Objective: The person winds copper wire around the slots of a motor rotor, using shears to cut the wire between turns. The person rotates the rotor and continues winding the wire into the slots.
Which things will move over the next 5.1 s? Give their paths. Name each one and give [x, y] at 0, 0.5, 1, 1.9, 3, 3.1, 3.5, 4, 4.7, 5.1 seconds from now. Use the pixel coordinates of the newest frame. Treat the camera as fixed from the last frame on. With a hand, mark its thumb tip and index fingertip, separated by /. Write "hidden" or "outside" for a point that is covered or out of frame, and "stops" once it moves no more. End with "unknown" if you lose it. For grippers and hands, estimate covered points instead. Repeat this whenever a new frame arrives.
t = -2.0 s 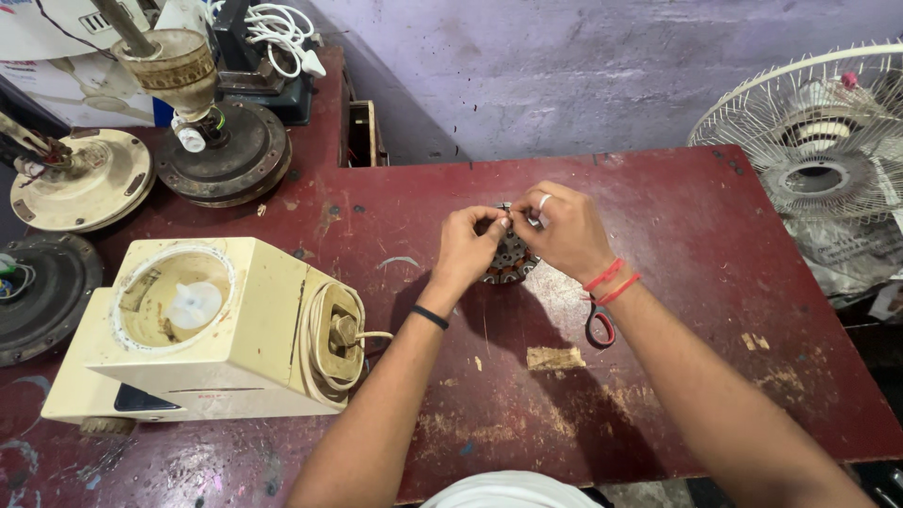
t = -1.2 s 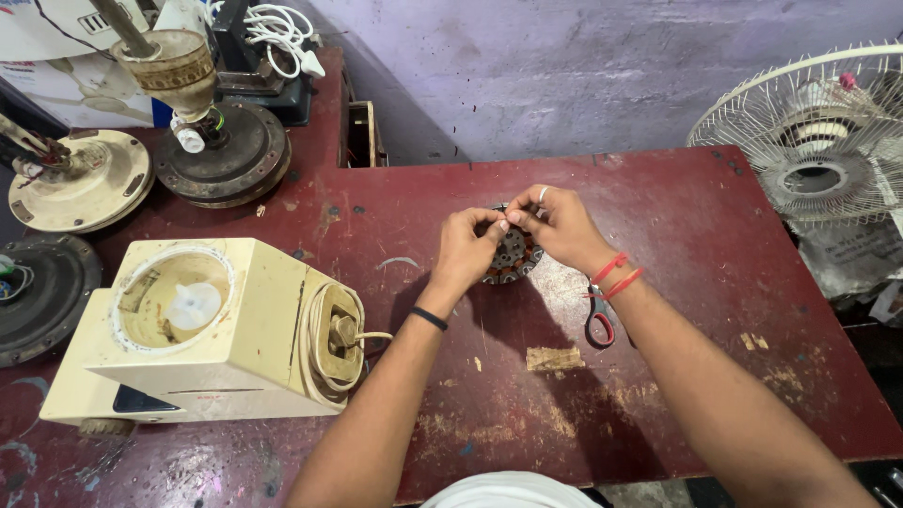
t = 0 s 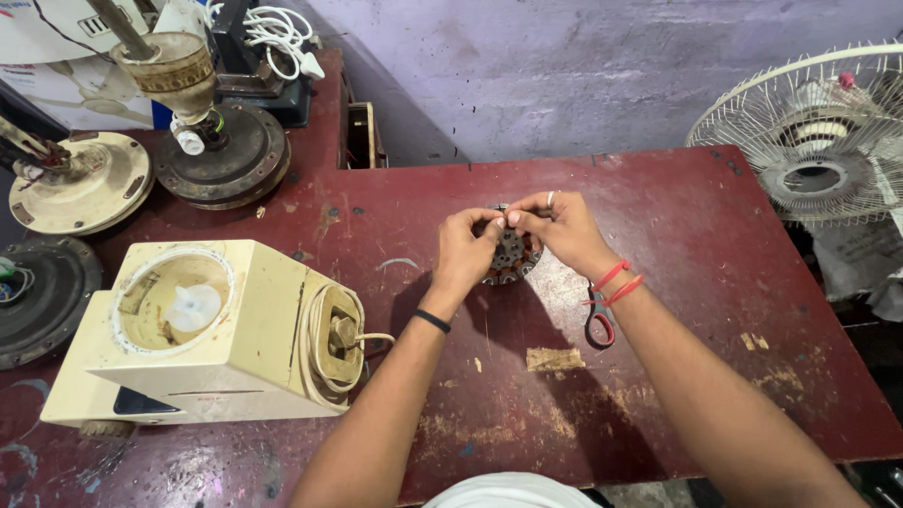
thin copper wire strand: [505, 219] [504, 219] [510, 232] [527, 276] [537, 285] stops
left hand: [500, 219]/[498, 216] [500, 222]/[499, 216] [511, 240]/[506, 230] [543, 310]/[549, 310] [556, 325]/[563, 325] stops
right hand: [515, 216]/[510, 215] [510, 217]/[512, 212] [517, 218]/[522, 217] [506, 239]/[507, 225] [516, 229]/[507, 234] stops

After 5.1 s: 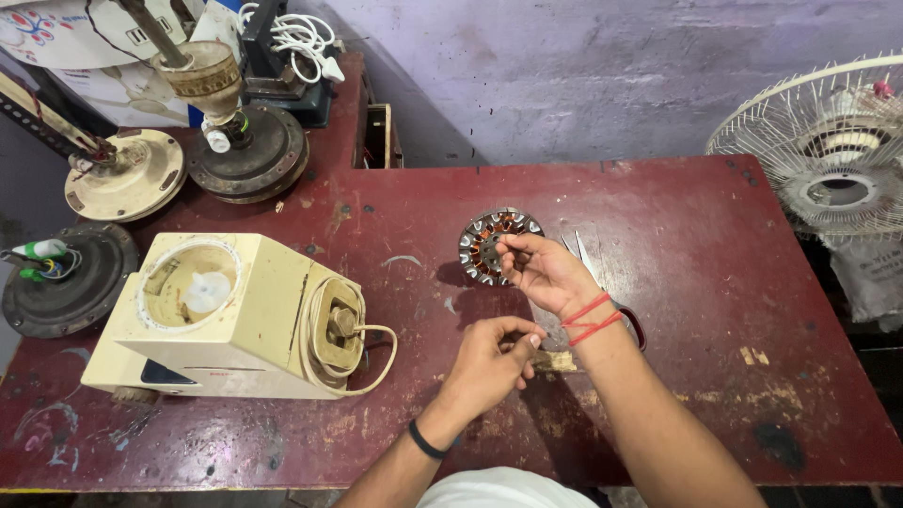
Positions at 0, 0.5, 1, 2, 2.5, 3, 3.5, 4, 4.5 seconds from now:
thin copper wire strand: [525, 294] [526, 298] [523, 305] [505, 219] [504, 222] [500, 226] [503, 246] [502, 249] [498, 236]
left hand: [536, 336]/[544, 337] [534, 341]/[543, 340] [533, 339]/[541, 338] [496, 213]/[506, 230] [495, 213]/[505, 230] [495, 223]/[505, 238] [499, 251]/[511, 260] [501, 260]/[512, 263] [490, 245]/[499, 246]
right hand: [513, 238]/[504, 239] [515, 244]/[506, 244] [501, 257]/[492, 232] [519, 220]/[522, 191] [511, 222]/[504, 199] [507, 223]/[501, 207] [505, 230]/[499, 210] [506, 221]/[501, 208] [505, 218]/[501, 209]

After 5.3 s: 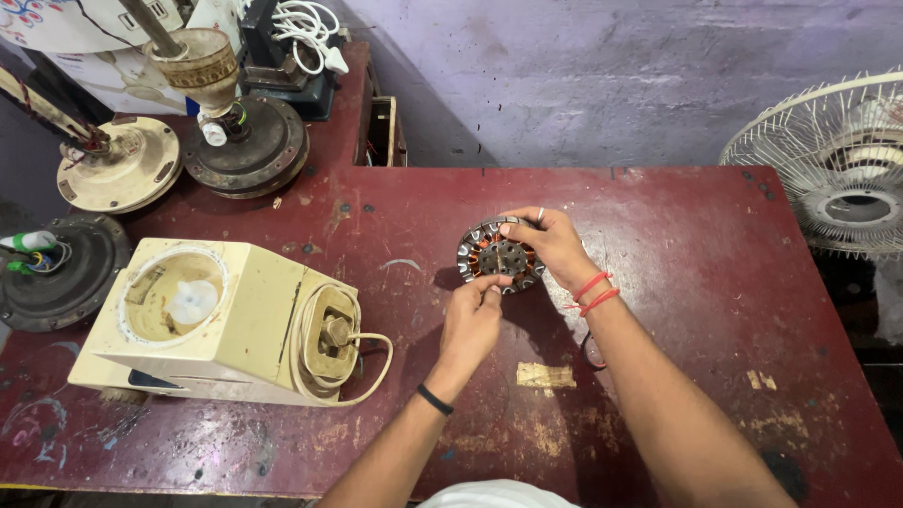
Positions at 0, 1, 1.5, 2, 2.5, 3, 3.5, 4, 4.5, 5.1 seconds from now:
thin copper wire strand: [499, 268] [496, 257] [502, 273] [498, 331] [502, 250] [505, 332] [512, 323] [526, 369] [493, 243] [500, 230]
left hand: [494, 287]/[507, 281] [491, 270]/[497, 268] [503, 293]/[514, 295] [494, 390]/[500, 390] [500, 251]/[509, 249] [501, 379]/[519, 375] [509, 388]/[521, 382] [536, 463]/[562, 494] [480, 242]/[497, 263] [492, 231]/[506, 262]
right hand: [506, 228]/[500, 221] [506, 232]/[501, 224] [507, 232]/[503, 223] [505, 234]/[502, 226] [506, 233]/[503, 224] [502, 236]/[499, 223] [510, 254]/[496, 246] [503, 257]/[499, 246] [514, 240]/[509, 235] [512, 239]/[541, 189]

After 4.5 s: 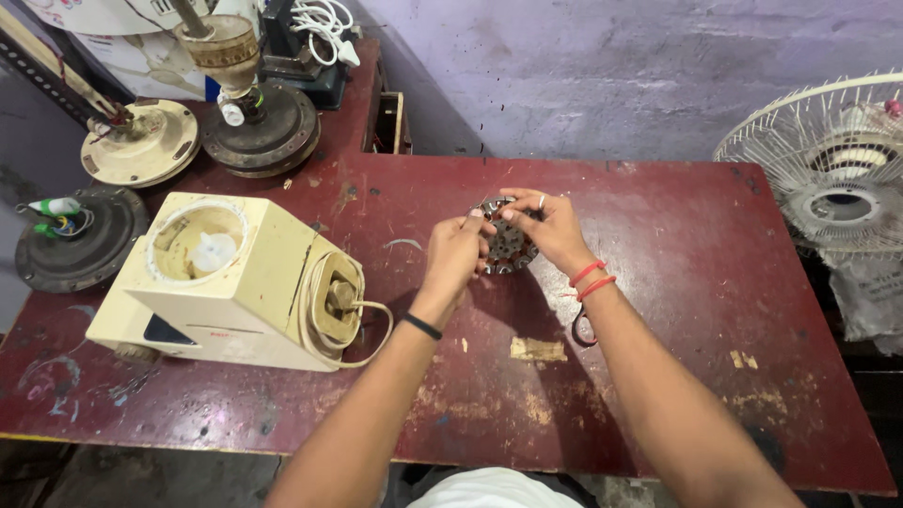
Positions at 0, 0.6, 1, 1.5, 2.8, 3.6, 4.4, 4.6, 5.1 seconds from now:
thin copper wire strand: [488, 216] [495, 205] [495, 199] [497, 231] [492, 271] [492, 277] [494, 216] [492, 217] [491, 241]
left hand: [476, 212]/[491, 233] [488, 207]/[500, 236] [491, 206]/[503, 236] [492, 236]/[497, 266] [488, 307]/[485, 339] [498, 327]/[494, 360] [485, 216]/[501, 224] [482, 221]/[493, 220] [486, 256]/[503, 260]
right hand: [508, 215]/[503, 210] [506, 214]/[534, 167] [504, 213]/[506, 179] [501, 221]/[496, 204] stops

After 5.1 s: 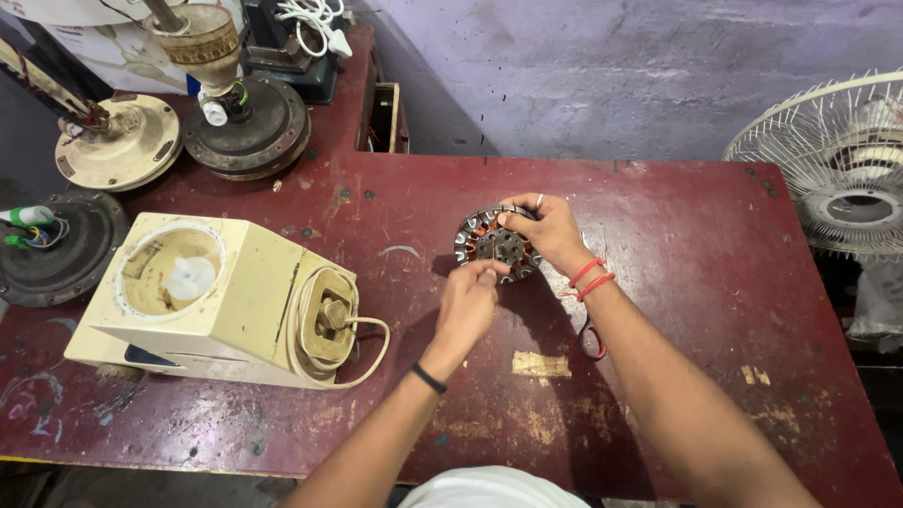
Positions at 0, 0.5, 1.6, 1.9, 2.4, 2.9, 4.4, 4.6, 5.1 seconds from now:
thin copper wire strand: [494, 253] [498, 324] [519, 295] [508, 270] [506, 203] [503, 219] [496, 247] stops
left hand: [488, 269]/[507, 272] [504, 397]/[514, 400] [512, 332]/[521, 335] [510, 289]/[516, 291] [492, 218]/[502, 240] [493, 214]/[502, 237] [493, 253]/[500, 276] [493, 257]/[500, 280] [493, 266]/[497, 287]
right hand: [504, 218]/[500, 209] [505, 216]/[502, 209] [509, 222]/[508, 201] [504, 240]/[499, 225] [514, 230]/[525, 198] [516, 221]/[512, 203] [503, 229]/[506, 206] [505, 226]/[505, 209] [507, 218]/[502, 209]

